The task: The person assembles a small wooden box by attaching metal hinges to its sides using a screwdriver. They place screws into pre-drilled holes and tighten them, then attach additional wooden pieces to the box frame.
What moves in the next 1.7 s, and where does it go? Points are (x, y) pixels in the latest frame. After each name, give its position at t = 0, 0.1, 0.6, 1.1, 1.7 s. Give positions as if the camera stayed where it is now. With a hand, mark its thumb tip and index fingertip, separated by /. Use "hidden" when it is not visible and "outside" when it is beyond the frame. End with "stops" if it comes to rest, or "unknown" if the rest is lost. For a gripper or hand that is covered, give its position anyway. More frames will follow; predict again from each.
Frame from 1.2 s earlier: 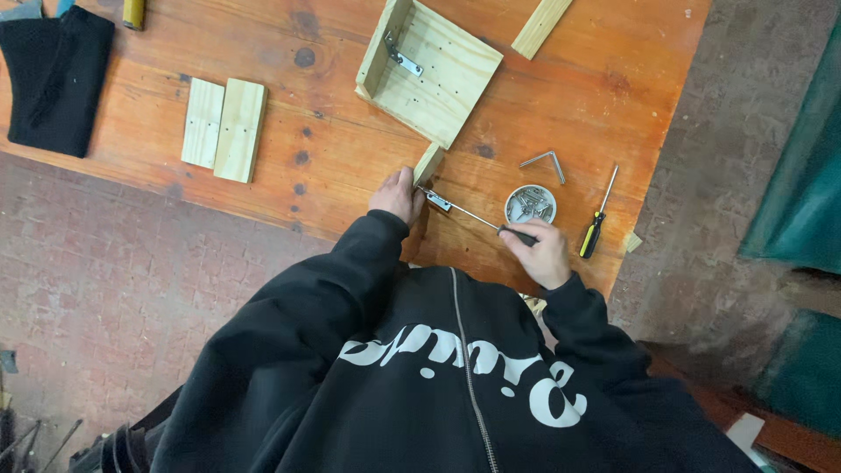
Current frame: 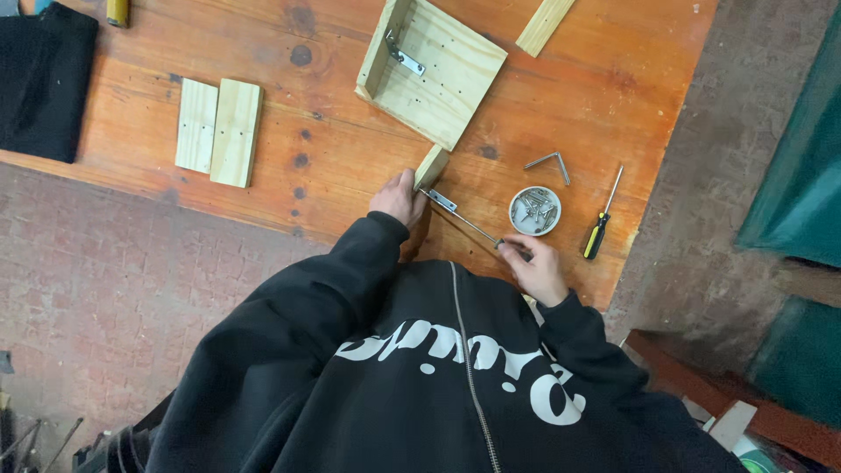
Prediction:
long screwdriver with dark handle: (485, 234) (480, 236) (486, 233) (491, 234) (512, 212)
right hand: (500, 247)/(504, 242) (505, 239)/(501, 264) (505, 244)/(509, 242) (501, 248)/(509, 239) (513, 235)/(520, 225)

